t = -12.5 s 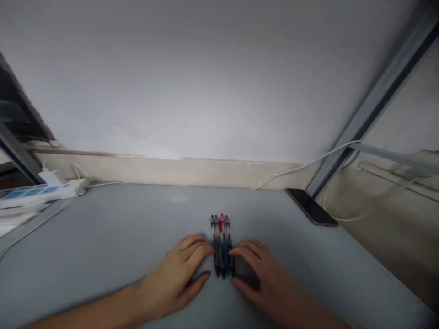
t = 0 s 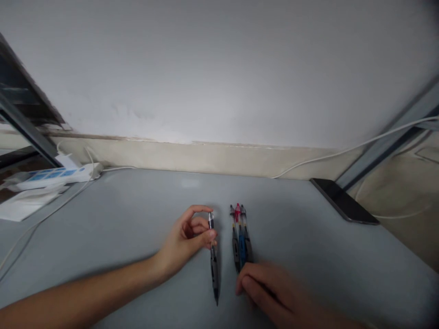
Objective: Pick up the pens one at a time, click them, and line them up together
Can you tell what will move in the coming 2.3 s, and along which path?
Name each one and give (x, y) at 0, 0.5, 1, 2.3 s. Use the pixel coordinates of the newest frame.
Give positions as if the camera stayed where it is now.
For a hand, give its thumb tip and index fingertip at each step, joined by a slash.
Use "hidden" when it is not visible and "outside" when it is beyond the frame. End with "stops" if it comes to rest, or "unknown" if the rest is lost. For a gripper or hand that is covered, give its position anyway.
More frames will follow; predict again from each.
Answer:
black gel pen: (213, 258) (215, 258) (212, 256) (214, 241)
left hand: (217, 232)/(211, 213) (217, 231)/(211, 214) (216, 227)/(211, 210) (222, 220)/(214, 203)
right hand: (242, 275)/(239, 298) (240, 277)/(241, 304) (241, 276)/(242, 303) (247, 269)/(235, 272)

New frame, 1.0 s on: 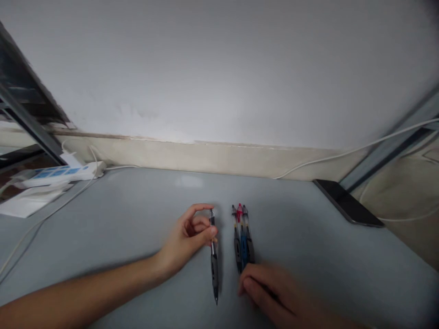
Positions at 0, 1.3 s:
black gel pen: (214, 256) (215, 241)
left hand: (218, 227)/(213, 210) (224, 220)/(216, 203)
right hand: (242, 276)/(243, 303) (249, 269)/(237, 272)

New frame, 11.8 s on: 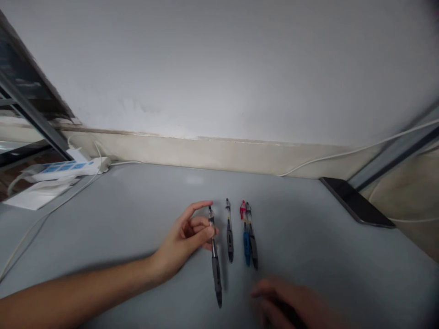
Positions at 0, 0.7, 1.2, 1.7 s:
black gel pen: (215, 256) (214, 260) (219, 228) (224, 227)
left hand: (216, 228)/(212, 206) (216, 226)/(214, 209) (226, 212)/(223, 192) (220, 235)/(229, 222)

